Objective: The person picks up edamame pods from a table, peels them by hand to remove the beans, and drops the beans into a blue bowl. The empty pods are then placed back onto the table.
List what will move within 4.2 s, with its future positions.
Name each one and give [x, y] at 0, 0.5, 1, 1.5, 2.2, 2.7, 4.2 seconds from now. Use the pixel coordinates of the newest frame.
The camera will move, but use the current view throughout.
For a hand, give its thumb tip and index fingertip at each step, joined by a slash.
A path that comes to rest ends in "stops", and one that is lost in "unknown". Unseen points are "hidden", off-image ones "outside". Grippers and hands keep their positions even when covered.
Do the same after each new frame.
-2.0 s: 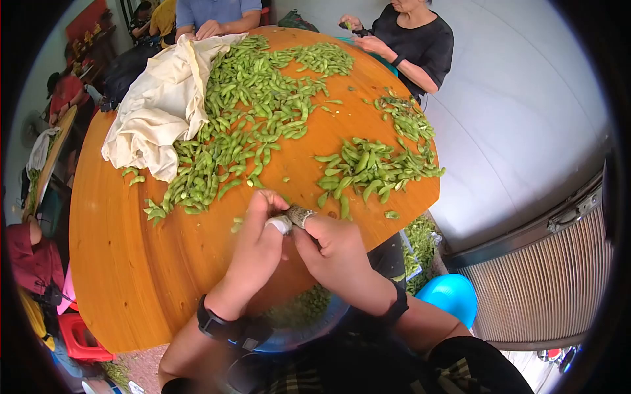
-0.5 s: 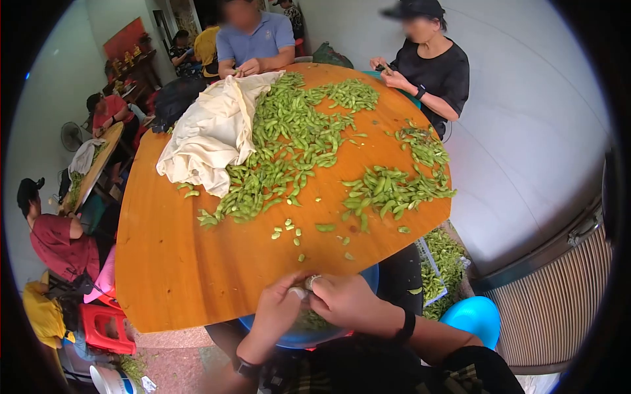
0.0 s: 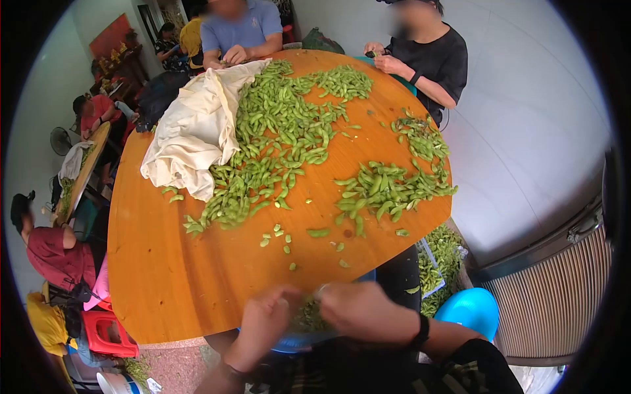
small knife with turquoise handle: hidden [398, 247] [363, 269] [357, 272] [353, 269] [351, 264] [343, 246]
green edamame pod: hidden hidden [334, 241] [327, 245] [324, 239] stops
left hand: [283, 304]/[295, 298] [321, 239]/[325, 226] [325, 250]/[341, 233] [322, 249]/[331, 236] [313, 249]/[324, 223] [308, 236]/[321, 233] [316, 248]/[315, 247]
right hand: [327, 307]/[329, 302] [388, 225]/[383, 213] [348, 251]/[344, 260] [338, 251]/[332, 254] [332, 246]/[328, 249] [332, 241]/[327, 246] [334, 241]/[344, 241]

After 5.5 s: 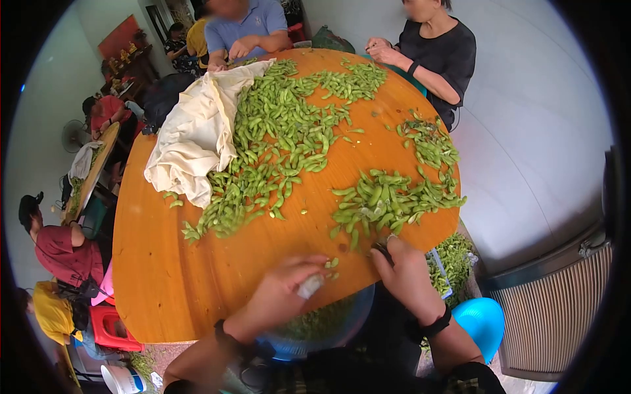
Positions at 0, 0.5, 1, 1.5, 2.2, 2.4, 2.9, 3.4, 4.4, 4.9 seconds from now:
small knife with turquoise handle: [385, 257] [383, 274] [330, 259] [327, 264] [331, 273] [333, 274] [334, 275] [336, 267] [380, 255] [351, 273]
green edamame pod: hidden hidden [305, 240] [301, 242] [302, 244] [302, 247] [306, 247] [307, 254] hidden hidden
left hand: [316, 285]/[327, 272] [284, 229]/[296, 221] [299, 243]/[304, 227] [298, 241]/[302, 233] [299, 244]/[306, 237] [294, 243]/[301, 239] [304, 250]/[299, 241] [297, 256]/[299, 248] [249, 223]/[252, 212] [301, 261]/[317, 234]
right hand: [376, 254]/[389, 254] [370, 253]/[360, 240] [322, 257]/[326, 257] [313, 256]/[314, 264] [314, 254]/[305, 252] [315, 254]/[305, 251] [316, 253]/[307, 252] [317, 262]/[312, 263] [370, 249]/[368, 243] [330, 254]/[328, 266]

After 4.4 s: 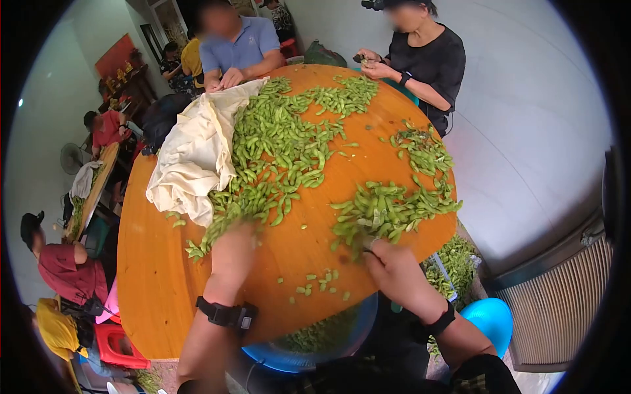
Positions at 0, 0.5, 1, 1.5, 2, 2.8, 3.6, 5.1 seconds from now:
small knife with turquoise handle: [379, 264] [352, 282] [342, 282] [345, 274] [328, 267] [331, 278] [329, 279] [379, 255]
green edamame pod: hidden [316, 255] [311, 257] [308, 249] [291, 247] [301, 252] [300, 256] hidden
left hand: [252, 239]/[253, 229] [303, 274]/[317, 247] [306, 271]/[316, 245] [299, 260]/[305, 245] [292, 254]/[296, 243] [298, 268]/[305, 240] [292, 265]/[298, 253] [275, 221]/[274, 209]
right hand: [369, 259]/[367, 253] [330, 265]/[329, 277] [323, 259]/[318, 266] [325, 257]/[317, 259] [313, 267]/[311, 267] [312, 257]/[307, 265] [310, 260]/[307, 264] [360, 237]/[353, 226]

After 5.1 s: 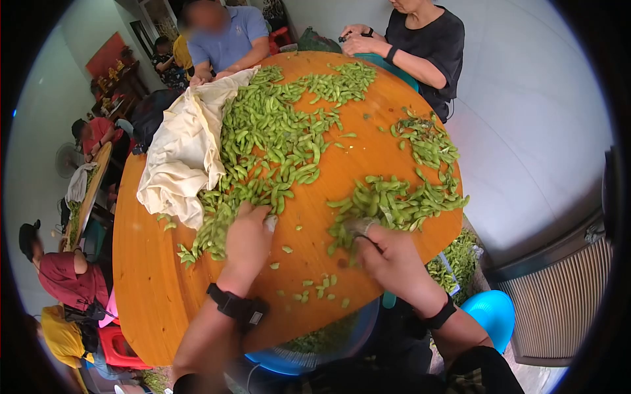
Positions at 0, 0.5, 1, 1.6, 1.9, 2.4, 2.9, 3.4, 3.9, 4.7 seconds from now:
small knife with turquoise handle: [381, 262] [344, 282] [327, 290] [334, 295] [330, 291] [331, 286] [396, 229] [361, 214] [385, 226] [422, 247]
green edamame pod: hidden [300, 258] [296, 265] [299, 265] [297, 266] [305, 273] hidden hidden hidden hidden
pile of empty edamame pods: [392, 205] [392, 205] [392, 205] [392, 205] [392, 205] [392, 205] [375, 211] [399, 189] stops
left hand: [268, 223]/[266, 210] [297, 271]/[301, 247] [295, 273]/[302, 252] [300, 275]/[288, 261] [293, 274]/[286, 260] [295, 278]/[294, 266] [230, 272]/[237, 259] [262, 270]/[269, 254] [316, 293]/[318, 267] [308, 357]/[318, 352]
right hand: [360, 242]/[352, 230] [322, 262]/[318, 272] [307, 269]/[302, 279] [309, 271]/[300, 273] [307, 271]/[300, 276] [314, 282]/[312, 282] [386, 227]/[389, 219] [362, 216]/[366, 211] [364, 231]/[363, 223] [377, 237]/[373, 231]

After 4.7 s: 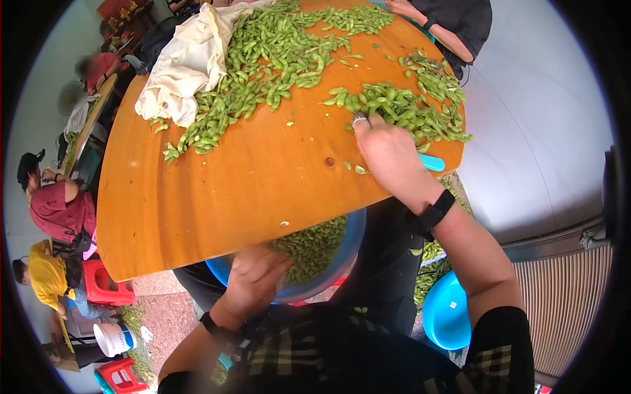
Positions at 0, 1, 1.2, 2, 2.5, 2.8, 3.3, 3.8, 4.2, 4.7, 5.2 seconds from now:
small knife with turquoise handle: [419, 160] [423, 162] [425, 162] [430, 140] [399, 151] [359, 167] [298, 167] [299, 168] [296, 172] [305, 176] [312, 176]
green edamame pod: hidden hidden hidden hidden hidden hidden [269, 135] [263, 140] [267, 144] [273, 148] [279, 141]
pile of empty edamame pods: [396, 110] [396, 110] [396, 110] [384, 108] [402, 117] stops
left hand: [276, 272]/[289, 266] [317, 208]/[313, 193] [295, 218]/[291, 204] [382, 289]/[394, 267] [269, 100]/[266, 94] [264, 122]/[266, 114] [265, 138]/[271, 130] [262, 154]/[271, 125] [264, 160]/[272, 126] [270, 165]/[279, 137] [275, 154]/[280, 133]
right hand: [371, 139]/[367, 133] [364, 136]/[369, 132] [368, 137]/[370, 134] [397, 120]/[405, 114] [395, 157]/[388, 137] [337, 148]/[324, 142] [283, 159]/[284, 165] [278, 149]/[276, 159] [275, 153]/[273, 164] [281, 154]/[279, 164] [287, 150]/[282, 160]

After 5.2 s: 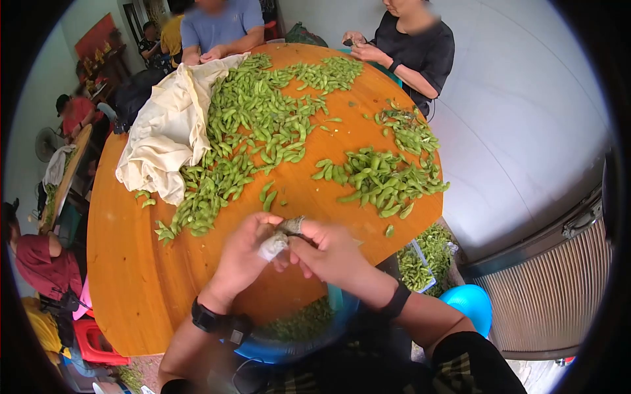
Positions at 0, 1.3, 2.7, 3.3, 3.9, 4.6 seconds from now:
small knife with turquoise handle: [319, 261] [372, 225] [324, 259] [318, 253] [323, 259] [307, 244]
green edamame pod: [269, 201] [269, 201] [293, 232] [286, 234] [293, 237] [311, 223]
left hand: [280, 241]/[281, 220] [281, 227]/[279, 216] [282, 240]/[294, 220] [278, 233]/[290, 224] [289, 240]/[298, 223] [299, 260]/[291, 206]
right hand: [293, 240]/[289, 248] [360, 216]/[354, 205] [304, 232]/[298, 238] [295, 243]/[288, 236] [301, 244]/[294, 244] [288, 252]/[295, 244]

